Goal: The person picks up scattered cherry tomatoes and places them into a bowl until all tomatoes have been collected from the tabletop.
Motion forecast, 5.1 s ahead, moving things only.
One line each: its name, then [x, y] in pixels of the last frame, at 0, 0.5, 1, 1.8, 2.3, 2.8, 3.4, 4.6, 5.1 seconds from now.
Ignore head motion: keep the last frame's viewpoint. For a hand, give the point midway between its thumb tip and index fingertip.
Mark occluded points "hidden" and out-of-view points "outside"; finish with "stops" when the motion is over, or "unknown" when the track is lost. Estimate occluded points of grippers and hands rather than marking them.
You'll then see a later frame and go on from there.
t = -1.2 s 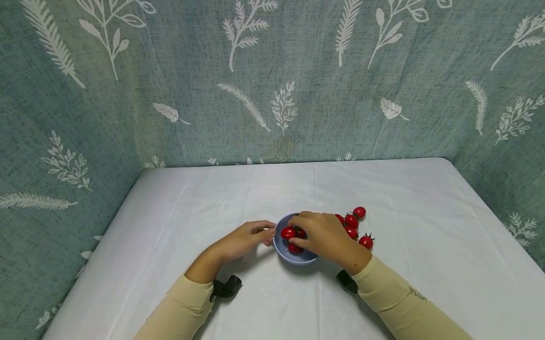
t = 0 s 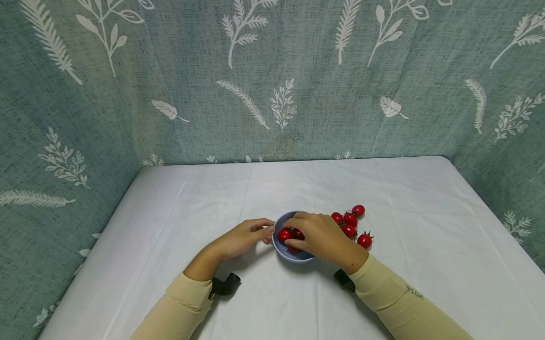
right hand: [278, 236] [283, 230] [299, 216] [337, 212] [346, 209] stops

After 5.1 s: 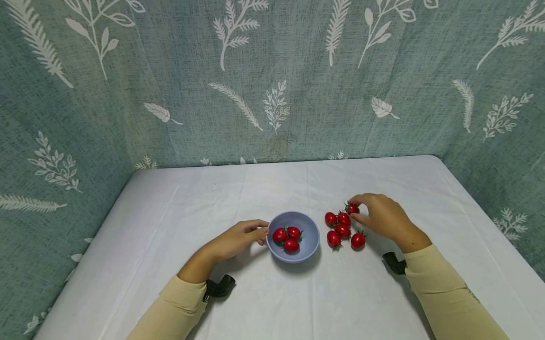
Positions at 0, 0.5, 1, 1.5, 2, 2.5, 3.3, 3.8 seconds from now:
red cherry tomato: [353, 210] [348, 211] [342, 212] [335, 212] [326, 217] [319, 224] [300, 233] [289, 239]
right hand: [342, 210] [338, 211] [332, 213] [325, 214] [317, 218] [310, 226] [288, 234] [280, 241]

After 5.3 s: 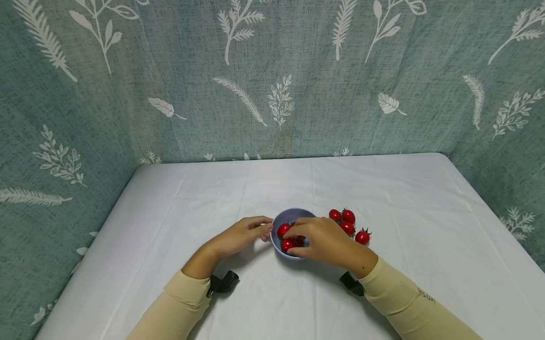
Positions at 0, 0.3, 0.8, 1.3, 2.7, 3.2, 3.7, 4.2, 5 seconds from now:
right hand: [279, 246] [279, 247] [279, 245] [285, 235] [326, 209] [336, 209] stops

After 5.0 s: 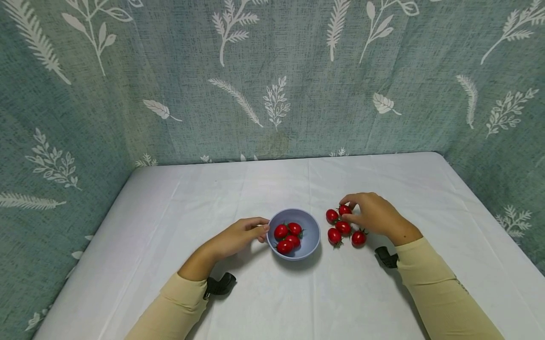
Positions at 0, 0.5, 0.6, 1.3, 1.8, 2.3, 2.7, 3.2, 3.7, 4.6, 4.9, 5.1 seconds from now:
red cherry tomato: [345, 211] [342, 209] [342, 208] [333, 209] [325, 211] [316, 217] [309, 222] [300, 231] stops
right hand: [334, 213] [331, 211] [330, 210] [323, 211] [316, 214] [306, 219] [298, 224] [289, 232] stops

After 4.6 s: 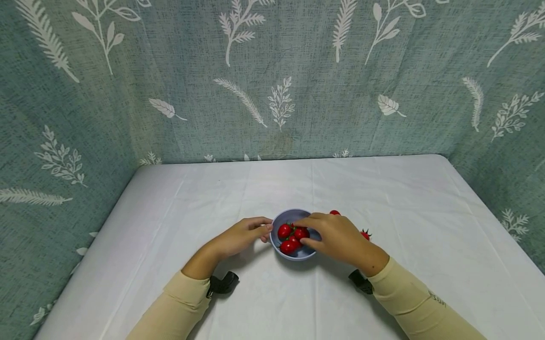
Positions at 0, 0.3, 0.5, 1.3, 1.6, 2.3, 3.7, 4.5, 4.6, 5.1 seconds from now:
red cherry tomato: [301, 234] [302, 234] [303, 234] [309, 242] stops
right hand: [290, 233] [291, 234] [292, 234] [300, 226] [305, 221] [319, 213] stops

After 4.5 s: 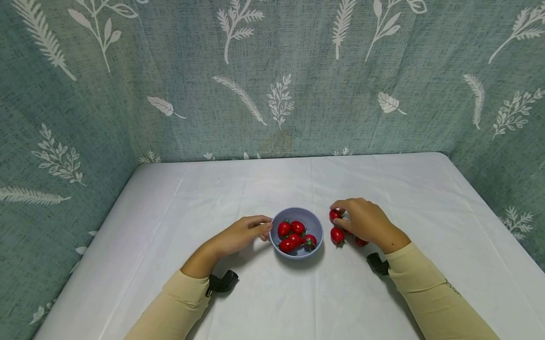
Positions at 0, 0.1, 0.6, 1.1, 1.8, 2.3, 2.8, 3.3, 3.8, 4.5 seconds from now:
red cherry tomato: [336, 215] [335, 214] [332, 211] [329, 210] [319, 215] [312, 220] [306, 228] [301, 230] stops
right hand: [325, 216] [325, 215] [322, 213] [319, 212] [310, 217] [302, 222] [295, 228] [292, 231] [293, 231] [305, 223]

